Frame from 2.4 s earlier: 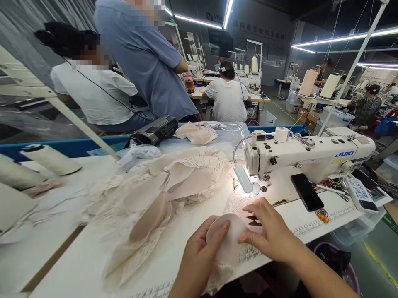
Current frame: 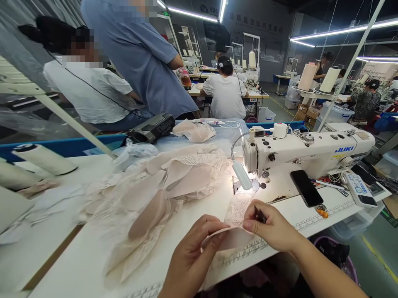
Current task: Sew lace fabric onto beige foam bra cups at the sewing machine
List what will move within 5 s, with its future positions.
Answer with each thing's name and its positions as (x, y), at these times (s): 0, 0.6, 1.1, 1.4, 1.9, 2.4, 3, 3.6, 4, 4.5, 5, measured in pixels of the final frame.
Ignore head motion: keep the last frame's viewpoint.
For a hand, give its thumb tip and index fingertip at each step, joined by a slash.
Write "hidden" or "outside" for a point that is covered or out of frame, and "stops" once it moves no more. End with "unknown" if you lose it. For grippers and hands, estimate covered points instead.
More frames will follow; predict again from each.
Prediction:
beige foam bra cup with lace: (233, 237) (230, 241) (229, 244) (229, 244) (218, 239) (226, 237) (233, 236) (236, 235) (233, 233) (233, 237) (223, 248)
dark metal thread snips: (260, 215) (260, 226) (260, 226) (263, 219) (277, 203) (261, 217) (264, 210) (266, 209) (274, 201) (270, 200) (287, 196)
left hand: (223, 230)/(229, 234) (213, 247)/(232, 238) (213, 247)/(230, 239) (212, 247)/(229, 241) (203, 227)/(206, 231) (223, 218)/(220, 222) (228, 216)/(227, 227) (230, 215)/(229, 228) (226, 214)/(225, 226) (230, 217)/(226, 233) (222, 215)/(221, 206)
right hand: (239, 225)/(248, 228) (241, 237)/(249, 238) (242, 237)/(249, 239) (246, 228)/(254, 230) (273, 203)/(276, 210) (247, 224)/(245, 216) (255, 220)/(252, 222) (254, 215)/(254, 219) (271, 203)/(269, 206) (260, 195)/(263, 204) (244, 233)/(236, 232)

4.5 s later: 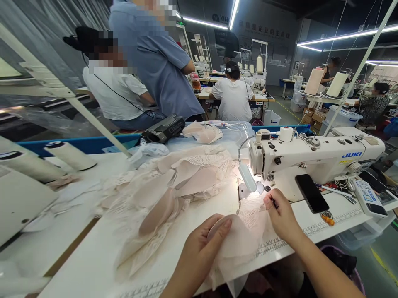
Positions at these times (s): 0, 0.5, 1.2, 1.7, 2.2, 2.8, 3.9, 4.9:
beige foam bra cup with lace: (236, 238) (227, 253) outside outside (218, 282) hidden (287, 194) (290, 202)
beige foam bra cup with lace: hidden hidden outside outside (180, 284) (236, 253) (244, 251) (240, 265)
dark metal thread snips: (274, 204) (291, 200) (291, 200) (291, 200) (284, 200) (266, 220) hidden (312, 215)
left hand: (234, 218)/(230, 234) (227, 216)/(226, 207) outside/(243, 289) (244, 293)/(240, 291) (219, 228)/(217, 229) (263, 221)/(255, 223) (252, 226)/(250, 226) (245, 269)/(253, 250)
right hand: (265, 197)/(267, 207) (248, 235)/(240, 234) outside/(260, 267) (253, 271)/(253, 259) (286, 197)/(284, 201) (264, 220)/(263, 223) (286, 199)/(288, 186) (254, 285)/(249, 251)

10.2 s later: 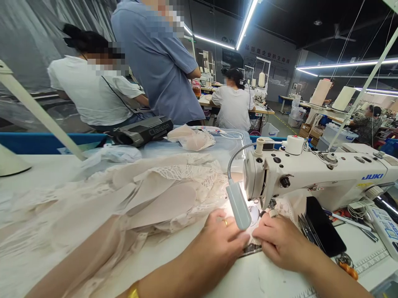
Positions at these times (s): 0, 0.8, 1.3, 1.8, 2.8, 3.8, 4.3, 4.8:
beige foam bra cup with lace: (250, 233) (239, 236) (242, 234) (236, 257) outside outside outside outside
dark metal thread snips: (307, 230) (307, 230) (307, 230) (309, 234) outside (275, 272) outside outside
right hand: (264, 236)/(258, 243) (261, 230)/(257, 237) (261, 229)/(256, 235) (309, 233)/(302, 223) outside (264, 285)/(261, 260) outside outside

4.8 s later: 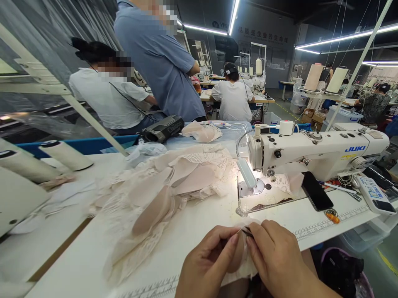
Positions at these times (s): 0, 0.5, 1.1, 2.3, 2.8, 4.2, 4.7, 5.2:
dark metal thread snips: (249, 233) (244, 235) (244, 234) (262, 225) (259, 228) (268, 220) (268, 215) (279, 214)
left hand: (239, 235)/(241, 236) (242, 237)/(245, 243) (242, 238)/(247, 242) (245, 244)/(240, 257) (239, 239)/(239, 254) (238, 234)/(239, 250) (242, 236)/(239, 254) (225, 231)/(227, 243)
right hand: (252, 237)/(246, 230) (253, 237)/(245, 228) (252, 239)/(245, 230) (242, 247)/(253, 238) (267, 220)/(262, 227) (254, 222)/(256, 227) (257, 222)/(259, 226) (268, 212)/(268, 213)

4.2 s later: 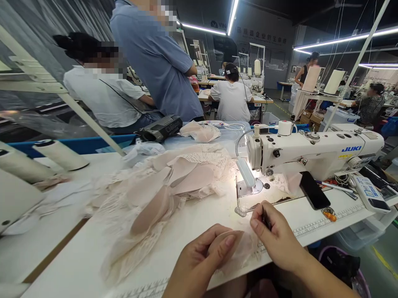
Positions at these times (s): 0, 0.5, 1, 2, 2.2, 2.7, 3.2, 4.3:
beige foam bra cup with lace: (231, 250) (232, 245) (230, 247) (230, 250) (229, 249) (227, 247) (242, 257) (204, 266)
dark metal thread snips: (266, 219) (267, 213) (278, 213) (263, 220) (266, 225) (262, 242) (269, 224) hidden
left hand: (238, 232)/(238, 248) (241, 234)/(238, 251) (224, 229)/(226, 242) (224, 235)/(227, 246) (222, 235)/(225, 242) (222, 233)/(224, 239) (229, 244)/(229, 234) (220, 222)/(219, 228)
right hand: (253, 221)/(255, 226) (256, 220)/(258, 224) (267, 210)/(266, 212) (249, 217)/(254, 222) (248, 230)/(252, 231) (247, 241)/(250, 242) (257, 224)/(257, 233) outside

